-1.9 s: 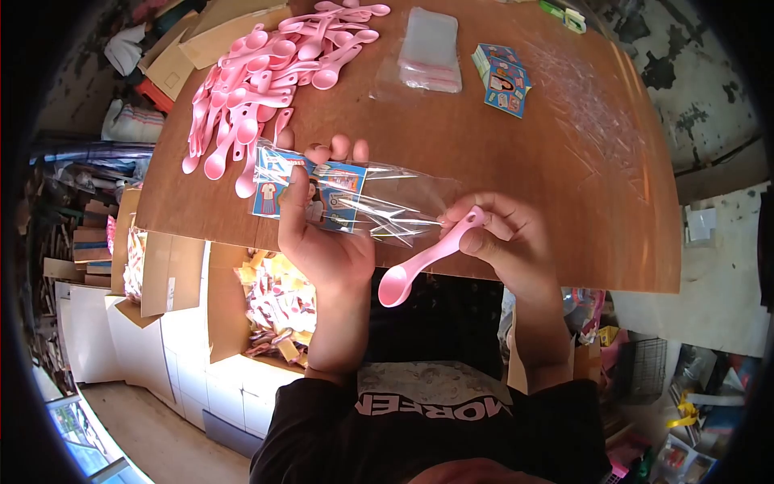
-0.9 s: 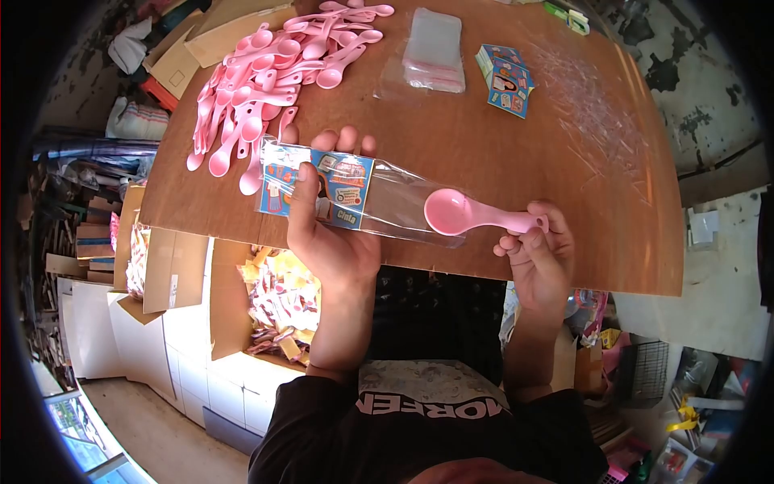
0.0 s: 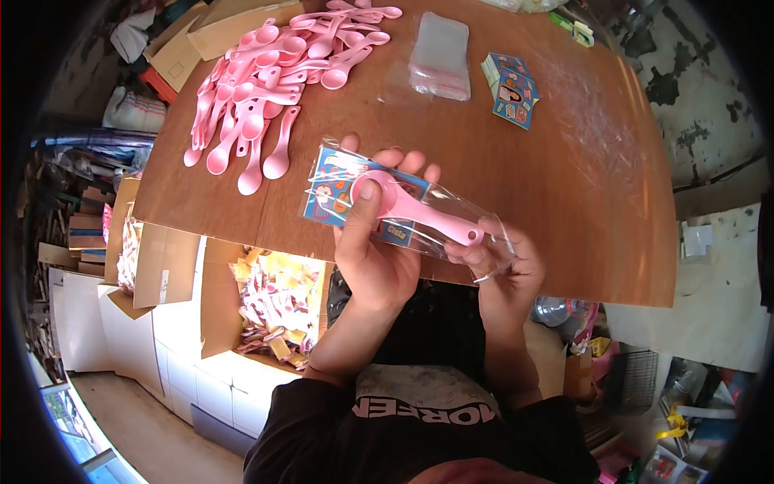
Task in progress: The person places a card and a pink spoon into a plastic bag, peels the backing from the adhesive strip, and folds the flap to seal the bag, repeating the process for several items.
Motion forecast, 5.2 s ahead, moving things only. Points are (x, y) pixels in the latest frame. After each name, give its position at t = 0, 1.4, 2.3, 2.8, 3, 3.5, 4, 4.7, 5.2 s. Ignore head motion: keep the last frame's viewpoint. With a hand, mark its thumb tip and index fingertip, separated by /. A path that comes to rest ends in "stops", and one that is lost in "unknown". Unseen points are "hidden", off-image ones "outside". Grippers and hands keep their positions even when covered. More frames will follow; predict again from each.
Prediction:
clear plastic bag: (405, 208) (498, 220) (531, 245) (536, 194) (514, 196) (491, 156) (465, 186) (450, 220) (448, 217)
blue printed card with yellow back: (357, 197) hidden (503, 273) (499, 231) (485, 233) (494, 187) (464, 214) (447, 236) (441, 231)
pink plastic spoon: (414, 209) (503, 232) (526, 264) (528, 214) (519, 210) (519, 161) (489, 170) (474, 185) (469, 185)
left hand: (364, 189)/(355, 139) (486, 180)/(490, 170) (512, 224)/(529, 192) (486, 189)/(481, 149) (479, 169)/(478, 153) (486, 200)/(436, 86) (471, 191)/(452, 128) (420, 175)/(423, 159) (405, 183)/(423, 177)
right hand: (472, 251)/(478, 221) (529, 194)/(537, 126) (576, 190)/(581, 182) (625, 115)/(619, 106) (612, 118)/(609, 101) (548, 142)/(544, 130) (508, 169)/(497, 154) (495, 182)/(484, 174) (496, 184)/(482, 180)

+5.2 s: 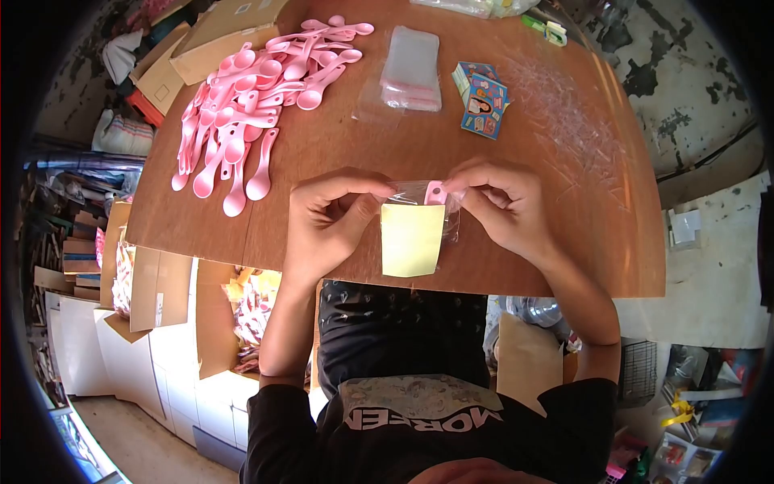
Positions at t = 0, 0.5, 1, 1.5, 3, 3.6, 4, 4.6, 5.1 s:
clear plastic bag: (417, 226) (410, 228) (342, 328) hidden hidden hidden hidden hidden hidden
blue printed card with yellow back: (411, 240) (406, 240) (335, 337) hidden hidden hidden hidden hidden hidden
pink plastic spoon: (435, 194) (432, 196) (362, 315) hidden hidden hidden hidden hidden hidden
clear plastic bag: hidden hidden hidden (380, 92) (386, 239) (271, 276) (325, 250) (359, 203) (378, 193)
blue printed card with yellow back: (484, 106) (484, 106) (484, 106) (484, 106) (484, 107) (485, 77) (484, 78) (494, 72) (462, 145)
left hand: (374, 197)/(390, 190) (385, 201)/(387, 187) (326, 313)/(328, 286) (356, 278)/(352, 267) (375, 256)/(370, 247) (253, 289)/(248, 243) (318, 262)/(317, 215) (358, 195)/(343, 148) (415, 192)/(408, 147)
right hand: (462, 191)/(448, 188) (444, 216)/(442, 190) (453, 202)/(448, 170) (389, 113)/(393, 109) (499, 120)/(508, 118) (503, 84)/(499, 69) (510, 111)/(497, 85) (523, 88)/(521, 73) (520, 124)/(511, 110)

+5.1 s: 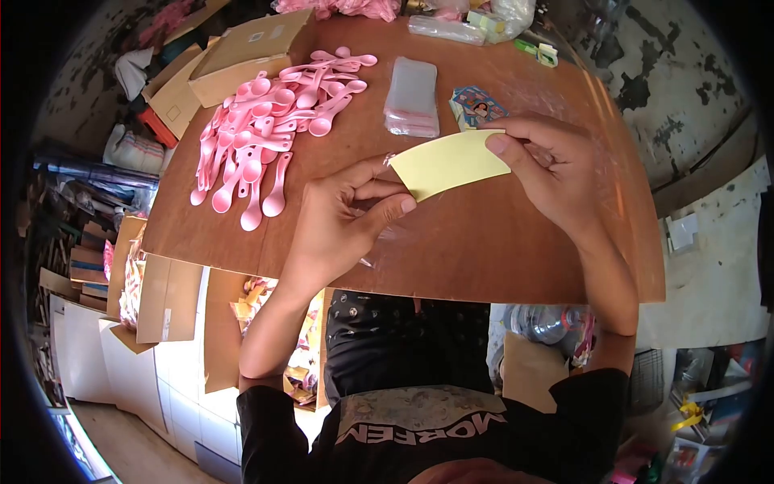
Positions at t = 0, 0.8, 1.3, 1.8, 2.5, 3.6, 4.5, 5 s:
clear plastic bag: (381, 206) (403, 211) (433, 195) (401, 212) (376, 206) (368, 207) (387, 232) (338, 236)
blue printed card with yellow back: (450, 163) (405, 222) (398, 210) (390, 198) (363, 197) (356, 200) (375, 224) (333, 230)
left hand: (412, 204)/(405, 167) (420, 206)/(419, 167) (439, 221)/(440, 176) (359, 197)/(417, 174) (367, 198)/(374, 170) (356, 201)/(367, 173) (366, 211)/(368, 172) (324, 221)/(341, 190)
right hand: (494, 142)/(487, 130) (442, 210)/(435, 194) (445, 235)/(425, 218) (455, 250)/(437, 227) (444, 253)/(431, 236) (431, 236)/(430, 215) (413, 239)/(409, 235) (368, 239)/(373, 209)

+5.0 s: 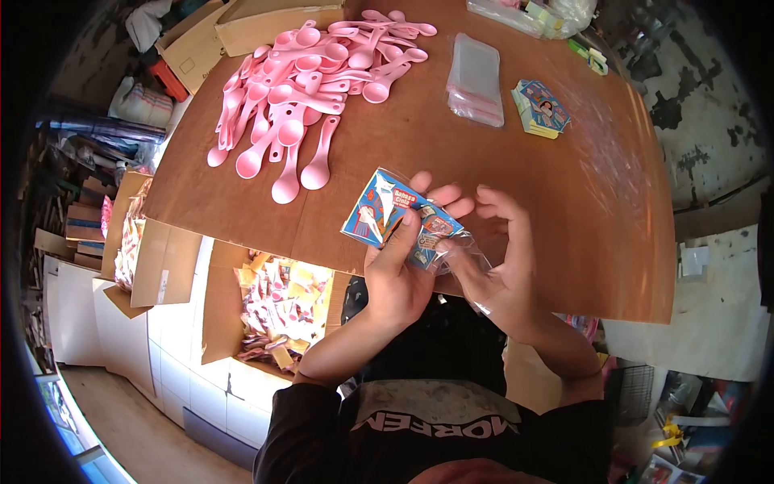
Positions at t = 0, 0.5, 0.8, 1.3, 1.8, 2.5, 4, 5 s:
clear plastic bag: (417, 232) (296, 226) (303, 222) (326, 216) (397, 206) (484, 228) (562, 229) (556, 192)
blue printed card with yellow back: (402, 220) (262, 218) (268, 214) (284, 209) (360, 196) (449, 214) (531, 260) (541, 224)
pink plastic spoon: hidden hidden (383, 67) (440, 57) (519, 241) (489, 221) (545, 243) (560, 198)
left hand: (404, 214)/(421, 175) (246, 211)/(252, 172) (251, 201)/(259, 170) (273, 194)/(278, 161) (352, 179)/(348, 147) (474, 203)/(461, 171) (549, 201)/(559, 179) (550, 169)/(530, 118)
right hand: (453, 241)/(467, 209) (401, 79)/(388, 64) (383, 67)/(374, 60) (446, 52)/(453, 48) (560, 256)/(573, 238) (544, 254)/(560, 227) (591, 191)/(596, 178) (612, 161)/(607, 140)

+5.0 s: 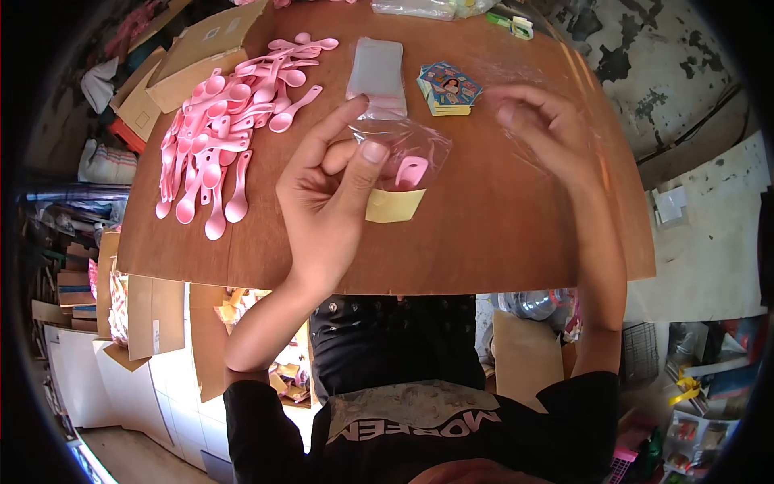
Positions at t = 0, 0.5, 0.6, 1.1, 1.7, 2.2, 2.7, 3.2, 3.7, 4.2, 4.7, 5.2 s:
clear plastic bag: (403, 167) (406, 157) (405, 161) (406, 208) (398, 223) (396, 232) (386, 234) (347, 321) hidden hidden hidden hidden
blue printed card with yellow back: (394, 204) (409, 183) (405, 189) (406, 226) (397, 237) (390, 244) (381, 246) (341, 333) hidden hidden hidden hidden
pink plastic spoon: (410, 172) (429, 156) (429, 159) (424, 178) (416, 190) (408, 198) (399, 200) (364, 298) hidden hidden hidden hidden
clear plastic bag: hidden hidden hidden hidden hidden hidden hidden hidden (369, 74) (371, 76) (366, 65) (355, 184)
left hand: (377, 147)/(359, 104) (376, 160)/(351, 91) (418, 190)/(393, 118) (403, 201)/(398, 168) (367, 188)/(373, 172) (360, 205)/(371, 193) (354, 201)/(364, 194) (327, 313)/(330, 286) (328, 349)/(334, 328) (351, 172)/(359, 148) (353, 130)/(366, 102) (348, 165)/(367, 157)
right hand: (502, 114)/(496, 95) (435, 124)/(422, 115) (434, 125)/(416, 119) (439, 169)/(426, 158) (432, 183)/(421, 172) (434, 192)/(420, 191) (432, 201)/(411, 197) (415, 247)/(403, 198) (377, 87)/(383, 82) (388, 82)/(391, 79) (398, 74)/(398, 73) (457, 83)/(463, 76)

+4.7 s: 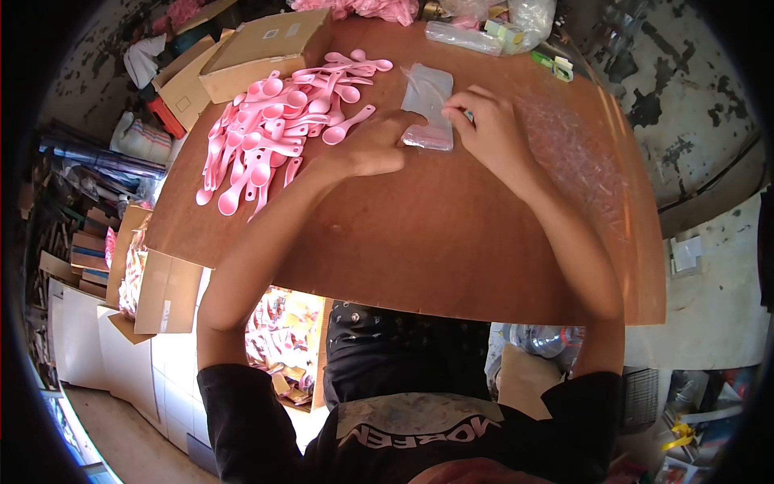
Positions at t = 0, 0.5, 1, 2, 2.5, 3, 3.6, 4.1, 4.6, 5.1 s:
clear plastic bag: (426, 97) (404, 207) (390, 212) (390, 215) (432, 230) (443, 235) (455, 239) (434, 251) (429, 248) (397, 253)
blue printed card with yellow back: (495, 123) (495, 122) (505, 114) (462, 239) (445, 239) (442, 232) (452, 233) (440, 254) (428, 245) (383, 234)
left hand: (406, 156)/(420, 130) (401, 189)/(418, 183) (392, 205)/(394, 181) (401, 207)/(387, 177) (435, 220)/(424, 188) (457, 238)/(463, 227) (456, 247)/(467, 233) (414, 230)/(396, 186) (411, 237)/(386, 183) (406, 242)/(432, 217)
right hand: (454, 111)/(454, 109) (504, 125)/(510, 118) (517, 122)/(519, 113) (488, 248)/(496, 224) (475, 251)/(484, 219) (470, 262)/(483, 230) (479, 260)/(482, 247) (463, 271)/(462, 255) (452, 269)/(451, 265) (429, 265)/(453, 239)

